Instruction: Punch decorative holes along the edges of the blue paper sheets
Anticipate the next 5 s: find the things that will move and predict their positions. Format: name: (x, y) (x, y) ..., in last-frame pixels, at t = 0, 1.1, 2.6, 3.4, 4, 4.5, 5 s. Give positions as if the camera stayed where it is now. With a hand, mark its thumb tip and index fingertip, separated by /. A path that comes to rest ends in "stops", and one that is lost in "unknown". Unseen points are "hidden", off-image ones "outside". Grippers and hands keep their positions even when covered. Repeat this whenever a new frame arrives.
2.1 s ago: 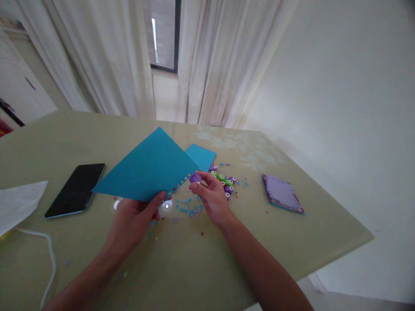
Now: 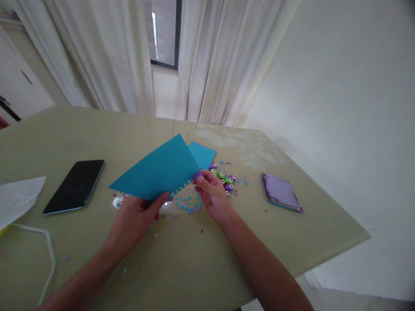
blue paper sheet with punched edges: (161, 171) (164, 171) (141, 157) (154, 167) (160, 169) (163, 170) (163, 170)
red craft punch: hidden hidden (171, 183) (198, 173) stops
left hand: (168, 195)/(156, 219) (169, 196)/(156, 221) (157, 184)/(149, 209) (164, 189)/(153, 213) (165, 191)/(159, 210) (167, 194)/(153, 220) (166, 194)/(154, 219)
right hand: (197, 178)/(198, 173) (197, 177)/(197, 175) (180, 191)/(171, 181) (197, 174)/(197, 173) (200, 174)/(199, 171) (202, 173)/(200, 171) (198, 175)/(196, 174)

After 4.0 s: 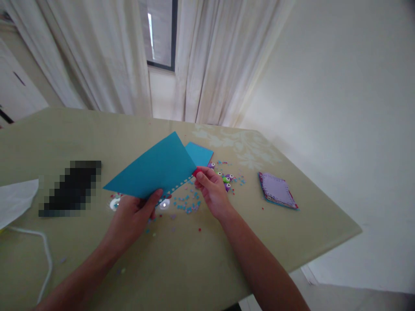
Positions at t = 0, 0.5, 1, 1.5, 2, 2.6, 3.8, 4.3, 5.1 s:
blue paper sheet with punched edges: (157, 169) (161, 170) (161, 170) (149, 163) (157, 165) (135, 153) (146, 160) (148, 166) (148, 169)
red craft punch: (198, 173) (198, 175) (197, 175) (190, 180) stops
red craft punch: hidden hidden hidden hidden hidden (158, 192) (176, 188) (175, 190) (176, 192)
left hand: (163, 191)/(157, 211) (164, 194)/(151, 220) (164, 194)/(152, 219) (160, 188)/(149, 205) unknown
right hand: (197, 173)/(196, 171) (199, 173)/(197, 171) (195, 175)/(193, 174) (188, 185)/(188, 172) (181, 181)/(183, 175) (165, 201)/(154, 192) (175, 187)/(175, 186) (173, 192)/(176, 184) (171, 194)/(172, 190)

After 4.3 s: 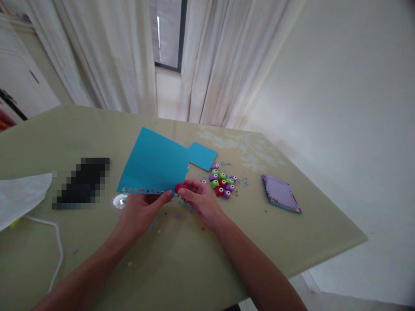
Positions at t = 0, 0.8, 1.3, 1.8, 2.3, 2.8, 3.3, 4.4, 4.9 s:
blue paper sheet with punched edges: (155, 164) (154, 167) (154, 169) (142, 171) (129, 173) (137, 153) (142, 157) (145, 167) (150, 170)
red craft punch: (180, 188) (182, 190) (181, 190) (181, 188) (190, 182) hidden hidden hidden hidden
right hand: (179, 191)/(181, 183) (177, 192)/(177, 188) (178, 189)/(177, 191) (178, 188)/(179, 185) (188, 192)/(185, 185) (172, 181)/(167, 173) (180, 188)/(185, 179) (172, 195)/(183, 183) (177, 192)/(182, 182)

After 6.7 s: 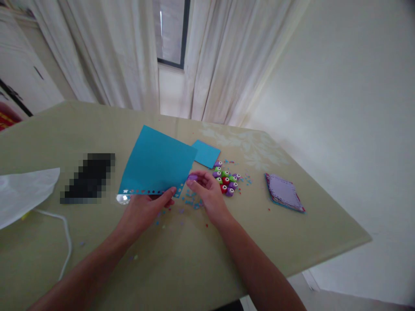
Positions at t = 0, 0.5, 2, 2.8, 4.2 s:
blue paper sheet with punched edges: (158, 164) (145, 153) (154, 159) (160, 164) (160, 169)
purple craft punch: (192, 179) (207, 172) stops
left hand: (176, 188)/(170, 197) (162, 176)/(161, 182) (175, 185)/(173, 191) (177, 189)/(174, 196) (180, 193)/(176, 195)
right hand: (187, 182)/(189, 175) (205, 174)/(201, 167) (186, 176)/(183, 180) (185, 177)/(186, 184) (182, 179)/(184, 187)

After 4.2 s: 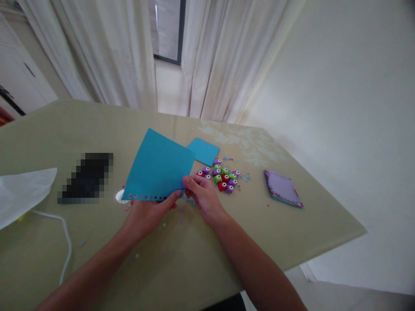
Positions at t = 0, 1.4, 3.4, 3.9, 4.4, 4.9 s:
blue paper sheet with punched edges: (160, 168) (173, 163) (230, 147) (231, 142) (229, 139) (228, 138)
purple craft punch: (185, 182) hidden (205, 177) stops
left hand: (181, 191)/(177, 194) (180, 186)/(169, 200) (175, 158)/(164, 153) (180, 196)/(163, 175) outside outside
right hand: (182, 177)/(184, 185) (185, 172)/(187, 176) (233, 157)/(228, 165) (233, 151)/(229, 156) stops

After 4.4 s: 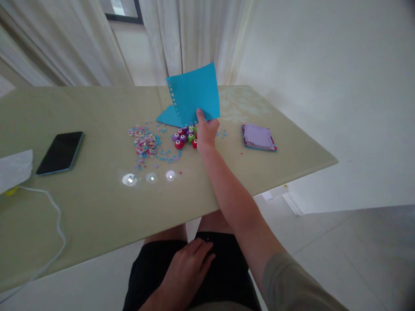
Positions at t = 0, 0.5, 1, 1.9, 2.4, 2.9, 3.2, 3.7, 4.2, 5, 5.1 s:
pile of paper confetti: (145, 143) (145, 143) (145, 143) (145, 143) (145, 143) (138, 135) (139, 133) (152, 138) (147, 136) stops
left hand: (212, 256)/(215, 248) (211, 243)/(215, 246) (214, 253)/(215, 256) (138, 142)/(140, 143) (154, 166)/(153, 146) (173, 153)/(167, 133) (183, 157)/(175, 133) (165, 144)/(157, 126) (156, 137)/(154, 131) (149, 135)/(149, 132) (152, 138)/(152, 136)

